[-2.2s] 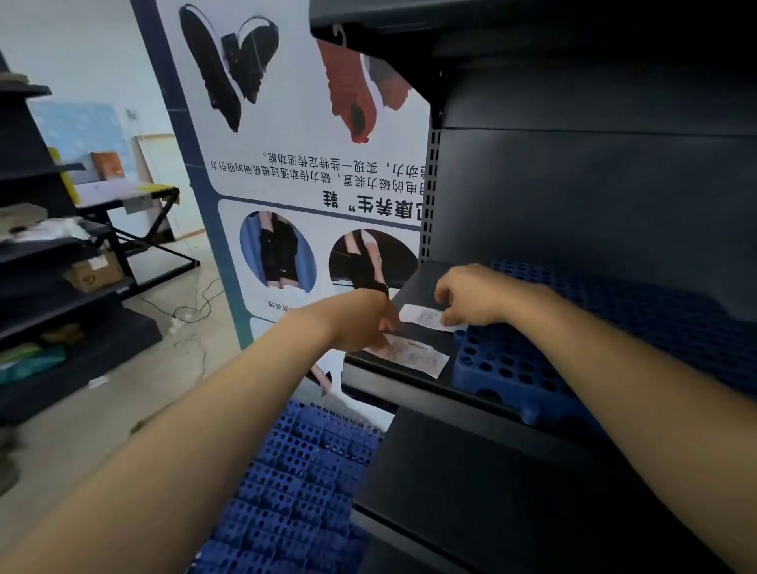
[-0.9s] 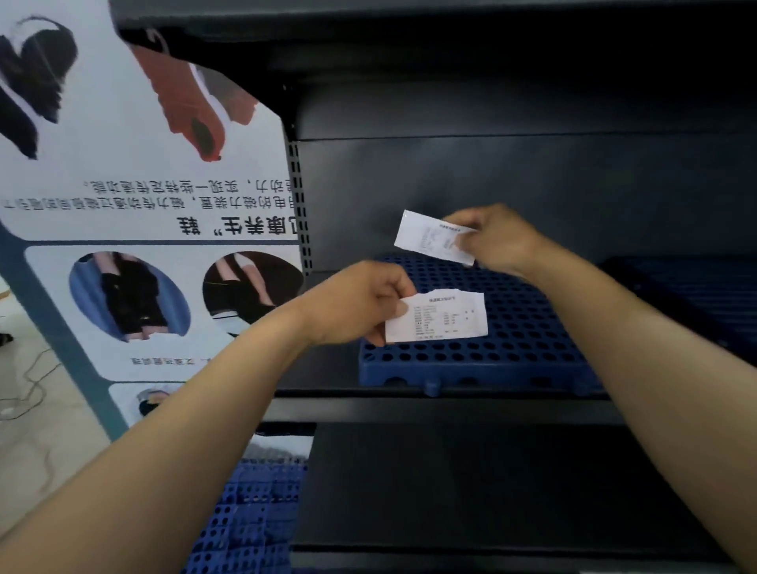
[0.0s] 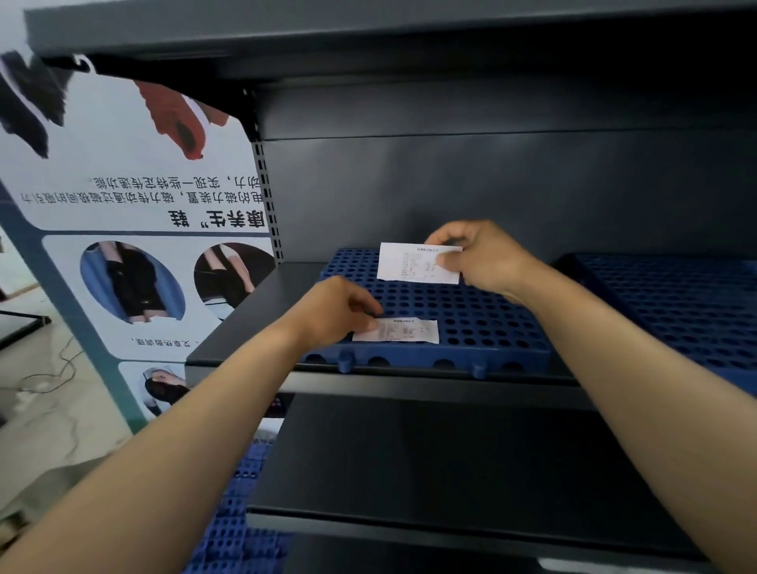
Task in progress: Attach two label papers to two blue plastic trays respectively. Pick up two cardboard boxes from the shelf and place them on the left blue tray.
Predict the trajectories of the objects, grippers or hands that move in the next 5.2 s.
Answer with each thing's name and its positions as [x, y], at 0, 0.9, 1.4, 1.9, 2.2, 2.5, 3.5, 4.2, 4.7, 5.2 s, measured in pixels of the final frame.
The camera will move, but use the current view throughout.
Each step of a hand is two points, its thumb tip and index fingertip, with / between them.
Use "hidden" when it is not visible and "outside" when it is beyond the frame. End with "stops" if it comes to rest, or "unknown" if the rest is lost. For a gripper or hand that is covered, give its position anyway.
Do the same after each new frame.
white paper label: [419, 263] outside outside outside stops
left hand: [376, 321]/[384, 312] outside outside outside outside unknown
right hand: [439, 257]/[424, 252] outside outside outside outside unknown

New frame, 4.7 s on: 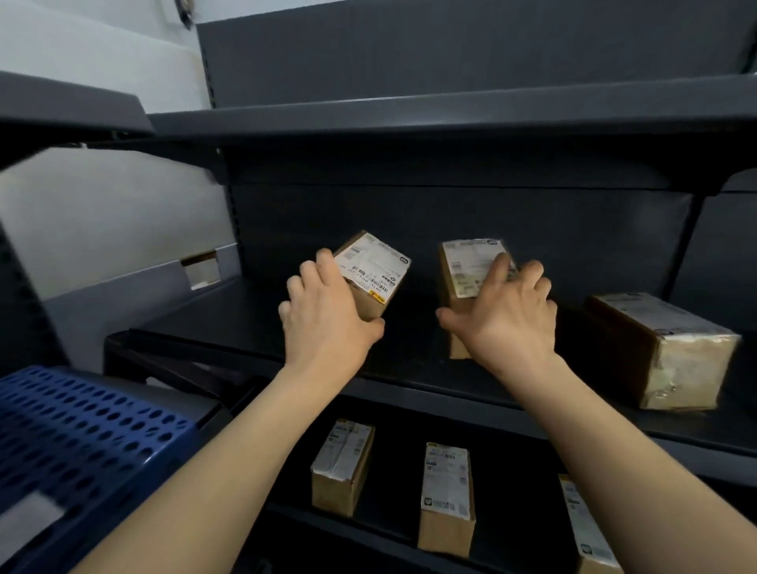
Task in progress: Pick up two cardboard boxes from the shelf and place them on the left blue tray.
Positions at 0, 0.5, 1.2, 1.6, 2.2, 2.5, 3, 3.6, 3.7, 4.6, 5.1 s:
small cardboard box with label: [368, 275] [187, 355] hidden hidden hidden hidden hidden hidden hidden hidden hidden
small cardboard box with label: [475, 290] [330, 316] hidden hidden hidden hidden hidden hidden hidden hidden hidden
left hand: [385, 314]/[322, 243] [203, 440]/[61, 311] unknown
right hand: [435, 308]/[507, 250] [291, 380]/[364, 270] unknown

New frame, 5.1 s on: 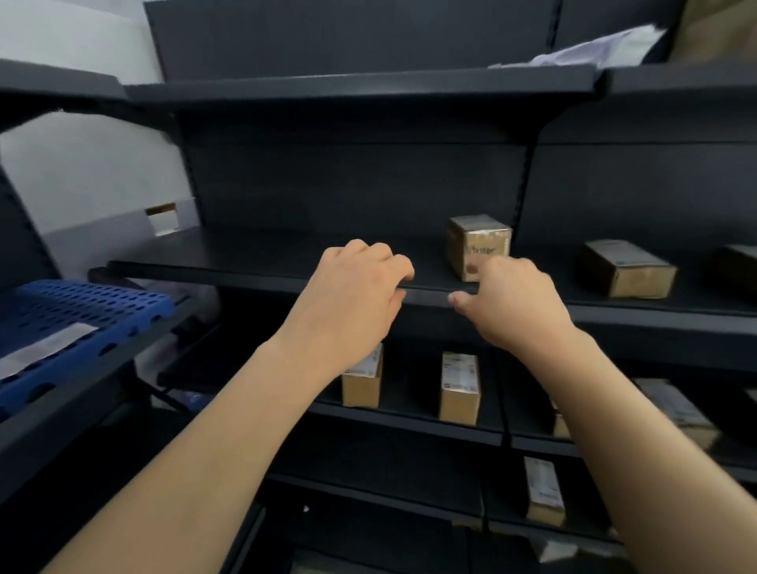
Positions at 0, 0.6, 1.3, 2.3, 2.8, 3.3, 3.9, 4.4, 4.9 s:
small cardboard box with label: [478, 246] [478, 246] [472, 243] [450, 361] [413, 372] [409, 359] [408, 356] [382, 378] [347, 364]
small cardboard box with label: [362, 379] [362, 379] [362, 379] [362, 379] [362, 379] [362, 379] [361, 367] [326, 387] [242, 378]
left hand: [406, 280]/[414, 266] [462, 246]/[466, 239] [443, 238]/[449, 231] [399, 367]/[399, 352] [371, 380]/[359, 367] [380, 377]/[349, 354] [379, 377]/[342, 364] [356, 402]/[303, 390] [303, 417]/[211, 409]
right hand: [449, 287]/[471, 274] [480, 252]/[511, 228] [457, 238]/[498, 216] [440, 372]/[466, 318] [404, 386]/[431, 343] [397, 369]/[423, 335] [397, 364]/[422, 331] [377, 394]/[396, 343] [340, 394]/[357, 316]

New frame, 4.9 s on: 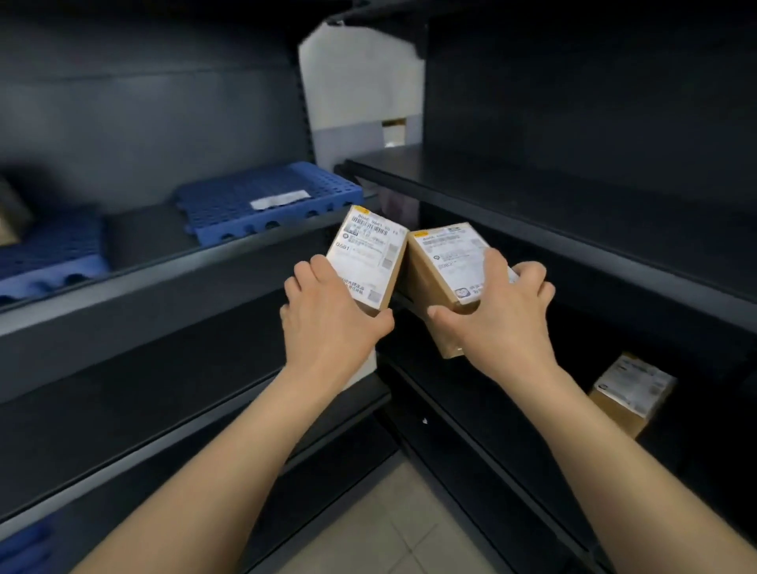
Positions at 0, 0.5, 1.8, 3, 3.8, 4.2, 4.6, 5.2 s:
small cardboard box with label: [452, 282] [247, 204] [72, 171] [71, 203] [106, 204] stops
small cardboard box with label: [367, 258] [41, 174] outside outside outside outside outside hidden
left hand: [393, 307]/[331, 264] [113, 254]/outside outside outside outside outside outside [203, 228]/[206, 211]
right hand: [430, 303]/[484, 240] [182, 230]/[247, 151] [12, 153]/[83, 146] outside/[40, 143] outside outside outside/[8, 167] [259, 232]/[283, 211]

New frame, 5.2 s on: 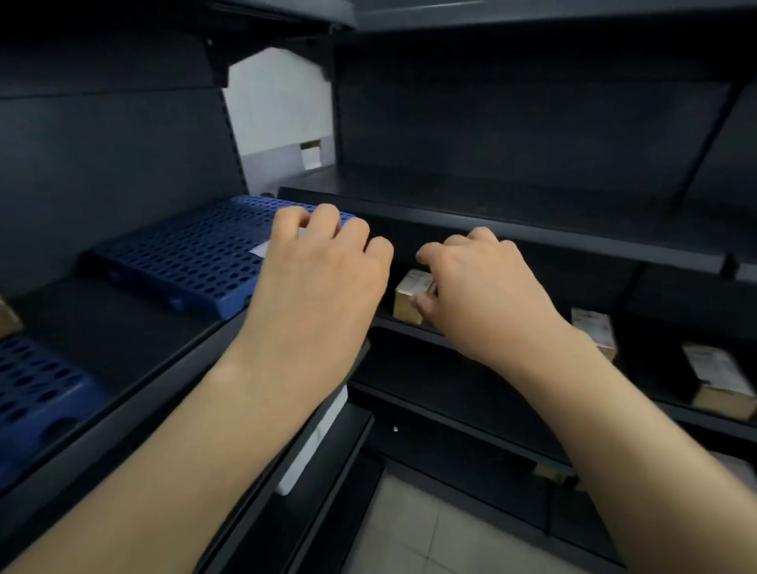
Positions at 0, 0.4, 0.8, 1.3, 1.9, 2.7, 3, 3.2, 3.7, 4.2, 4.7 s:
small cardboard box with label: hidden hidden [588, 338] [588, 338] [576, 327] [470, 281] [471, 281] [470, 282] [476, 300] [492, 230] [251, 189]
small cardboard box with label: [413, 296] [413, 296] [413, 296] [413, 296] [413, 296] [413, 296] [417, 289] [419, 287] [426, 302] [417, 228] outside
left hand: [336, 291]/[353, 269] [568, 330]/[586, 313] [597, 340]/[609, 326] [554, 321]/[562, 313] [528, 319]/[536, 313] [430, 299]/[414, 279] [429, 302]/[410, 281] [430, 303]/[413, 278] [443, 323]/[415, 282] [443, 281]/[436, 209] [125, 349]/outside
right hand: [405, 280]/[410, 251] [616, 320]/[620, 302] [640, 343]/[646, 331] [572, 335]/[600, 316] [558, 329]/[582, 305] [459, 291]/[476, 264] [460, 289]/[479, 264] [459, 291]/[477, 266] [469, 314]/[477, 278] [468, 263]/[481, 204] [217, 256]/[232, 148]

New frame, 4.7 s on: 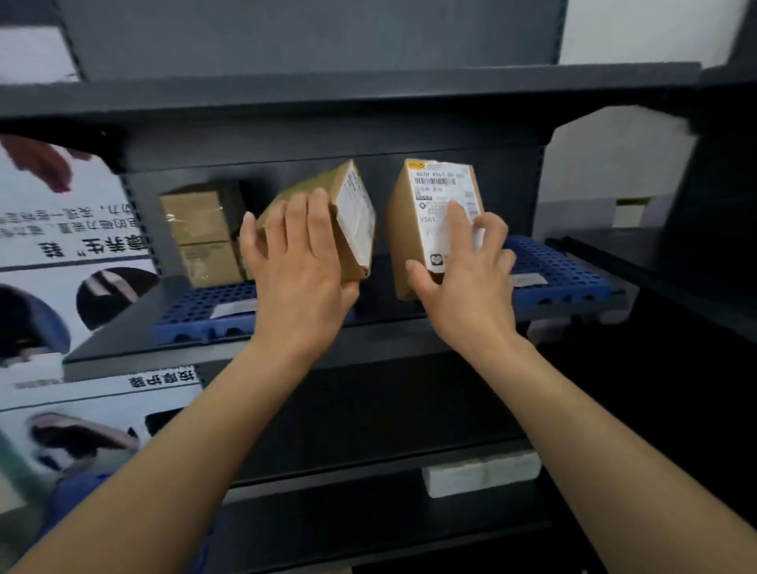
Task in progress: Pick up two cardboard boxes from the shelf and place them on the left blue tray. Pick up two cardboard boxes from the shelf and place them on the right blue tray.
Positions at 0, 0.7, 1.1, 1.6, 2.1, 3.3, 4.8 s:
small cardboard box with label: [434, 225] [321, 178] [330, 174] [313, 180] [305, 196] [284, 191] hidden
small cardboard box with label: [325, 221] [256, 197] [263, 200] [260, 197] [257, 200] [244, 193] hidden
left hand: [350, 286]/[317, 195] [266, 243]/[260, 177] [271, 238]/[274, 180] [267, 232]/[269, 176] [262, 227]/[263, 173] [334, 214]/[347, 200] unknown
right hand: [410, 259]/[453, 198] [325, 191]/[357, 165] [341, 165]/[368, 156] [336, 162]/[354, 161] [328, 166]/[340, 180] [378, 209]/[395, 198] unknown

